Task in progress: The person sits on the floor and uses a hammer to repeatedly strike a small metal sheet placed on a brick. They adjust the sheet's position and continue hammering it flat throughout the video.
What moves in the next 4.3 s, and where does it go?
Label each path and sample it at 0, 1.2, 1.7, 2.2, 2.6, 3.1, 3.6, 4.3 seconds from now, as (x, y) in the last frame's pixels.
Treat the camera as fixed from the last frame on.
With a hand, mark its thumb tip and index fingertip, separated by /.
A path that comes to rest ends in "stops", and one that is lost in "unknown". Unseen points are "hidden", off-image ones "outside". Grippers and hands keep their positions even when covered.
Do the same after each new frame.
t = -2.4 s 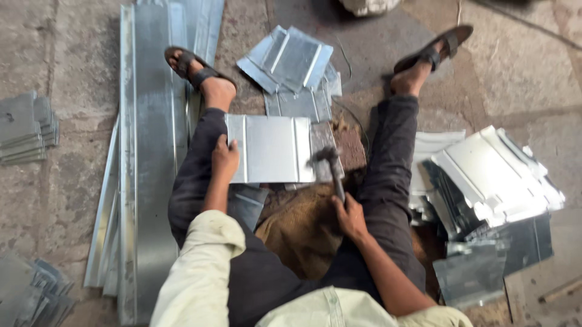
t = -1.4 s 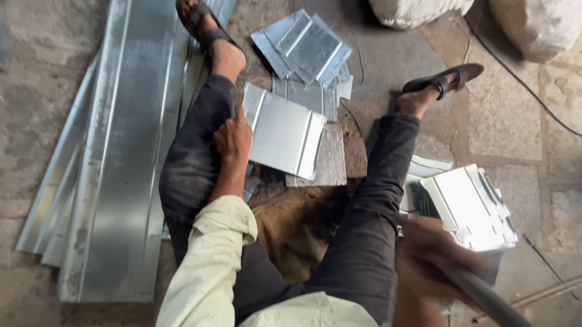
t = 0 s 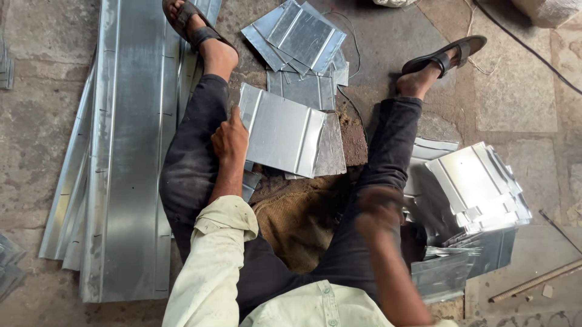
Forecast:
hammer: (382, 198) (543, 232) (462, 118) (354, 134) (340, 148) (362, 139) (344, 152) (357, 155)
right hand: (375, 198)/(366, 192) (498, 219)/(467, 186) (438, 163)/(413, 173) (356, 158)/(353, 169) (353, 165)/(352, 174) (363, 162)/(356, 173) (358, 172)/(353, 179) (364, 176)/(359, 188)

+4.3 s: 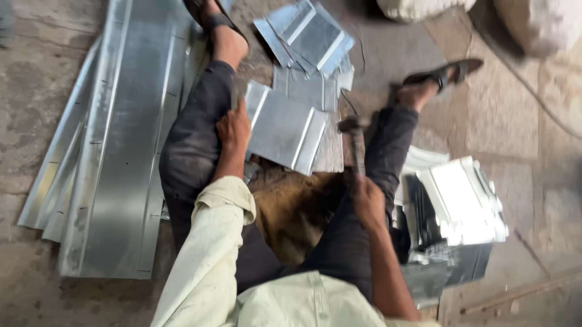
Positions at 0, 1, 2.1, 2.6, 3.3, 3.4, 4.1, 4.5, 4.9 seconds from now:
square ribbed metal sheet: (284, 127) (285, 121) (281, 115) (281, 113) (281, 113) (279, 111) (280, 116) (284, 123) (277, 119)
hammer: (356, 152) (355, 171) (439, 224) (463, 205) (352, 179) (338, 173) (363, 129) (359, 131) (346, 169)
right hand: (361, 172)/(354, 183) (353, 193)/(348, 195) (398, 227)/(374, 216) (419, 234)/(395, 222) (348, 207)/(341, 221) (343, 202)/(337, 217) (360, 166)/(347, 179) (354, 161)/(345, 177) (351, 192)/(343, 210)

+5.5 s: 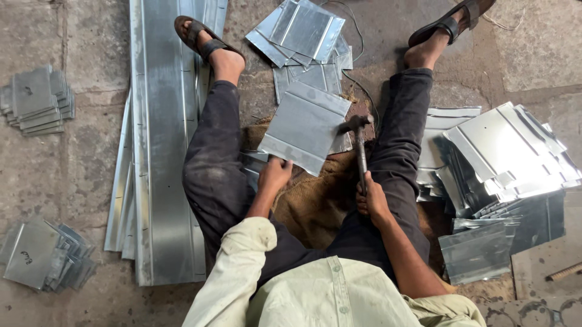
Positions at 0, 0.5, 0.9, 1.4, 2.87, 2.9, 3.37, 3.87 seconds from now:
square ribbed metal sheet: (305, 128) (307, 130) (305, 112) (300, 123) (274, 115) (276, 115) (275, 119) (277, 120)
hammer: (361, 150) (364, 151) (358, 151) (346, 157) (331, 159) (331, 159) (517, 223) (501, 130)
left hand: (290, 154)/(284, 162) (278, 128)/(270, 123) (288, 146)/(281, 149) (279, 123)/(254, 117) (254, 115)/(233, 115) stops
right hand: (369, 172)/(362, 191) (366, 173)/(363, 191) (359, 180)/(357, 194) (348, 185)/(349, 191) (353, 185)/(353, 187) (352, 181)/(352, 186) (460, 203)/(427, 179) (455, 162)/(429, 162)

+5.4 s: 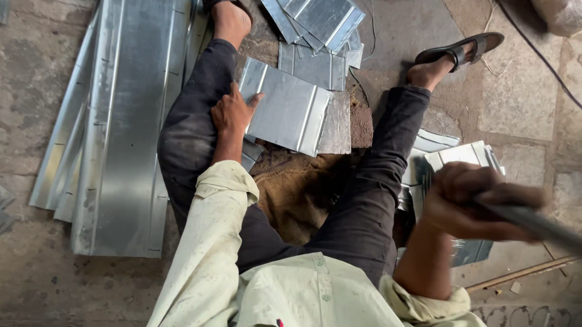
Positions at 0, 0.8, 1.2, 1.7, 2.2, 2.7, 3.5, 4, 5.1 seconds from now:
hammer: (541, 227) (449, 172) (438, 92) (363, 111) (353, 116) (347, 126) (444, 123) (386, 118) (338, 157)
left hand: (262, 96)/(233, 87) (260, 99)/(231, 89) (260, 97)/(232, 92) (258, 99)/(229, 89) (270, 116)/(231, 81) (268, 126)/(244, 84) (271, 123)/(248, 86) (267, 121)/(244, 87) (267, 119)/(244, 88)
right hand: (507, 221)/(472, 192) (428, 171)/(411, 159) (422, 137)/(402, 143) (371, 145)/(359, 160) (363, 143)/(354, 159) (352, 154)/(346, 165) (417, 185)/(393, 185) (380, 174)/(367, 187) (346, 187)/(340, 200)

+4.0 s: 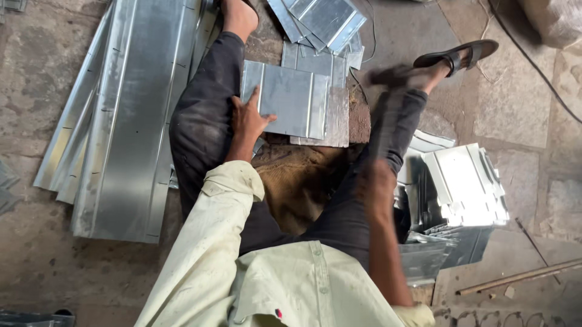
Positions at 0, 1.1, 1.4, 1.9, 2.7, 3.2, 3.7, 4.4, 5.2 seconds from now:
square ribbed metal sheet: (284, 100) (284, 101) (280, 97) (284, 95) (284, 104) (297, 111) (316, 85) (308, 115) (305, 130)
hammer: (389, 114) (342, 153) (406, 147) (373, 139) (336, 136) (355, 145) (364, 147) (350, 148) (349, 148)
left hand: (275, 117)/(255, 83) (274, 116)/(254, 84) (269, 116)/(250, 86) (273, 114)/(254, 82) (270, 121)/(253, 89) (255, 104)/(253, 109) (281, 121)/(283, 116) (279, 126)/(267, 113) (286, 120)/(271, 117)
right hand: (381, 167)/(369, 181) (349, 182)/(342, 195) (386, 191)/(371, 196) (363, 174)/(355, 183) (343, 161)/(339, 166) (352, 172)/(347, 185) (364, 173)/(352, 185) (349, 174)/(343, 187) (347, 175)/(344, 186)

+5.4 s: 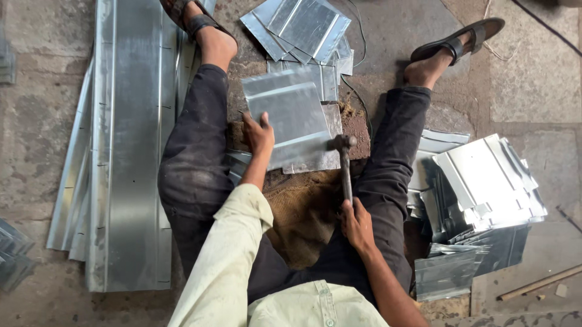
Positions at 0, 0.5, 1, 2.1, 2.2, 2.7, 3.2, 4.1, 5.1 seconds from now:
square ribbed metal sheet: (289, 118) (286, 114) (285, 113) (288, 110) (290, 108) (291, 108) (295, 103) (291, 112) (309, 124)
hammer: (346, 168) (329, 160) (344, 161) (328, 161) (343, 155) (315, 168) (331, 165) (317, 168) (375, 171)
left hand: (267, 113)/(252, 112) (273, 116)/(252, 105) (269, 114)/(246, 104) (272, 109)/(250, 102) (270, 108)/(250, 101) (269, 108)/(254, 100) (269, 109)/(255, 103) (263, 113)/(251, 103) (323, 102)/(334, 90)
right hand: (346, 200)/(342, 209) (339, 184)/(334, 197) (350, 189)/(345, 207) (335, 182)/(337, 197) (349, 186)/(343, 201) (321, 187)/(322, 200) (333, 192)/(328, 207) (327, 190)/(324, 203) (377, 190)/(367, 205)

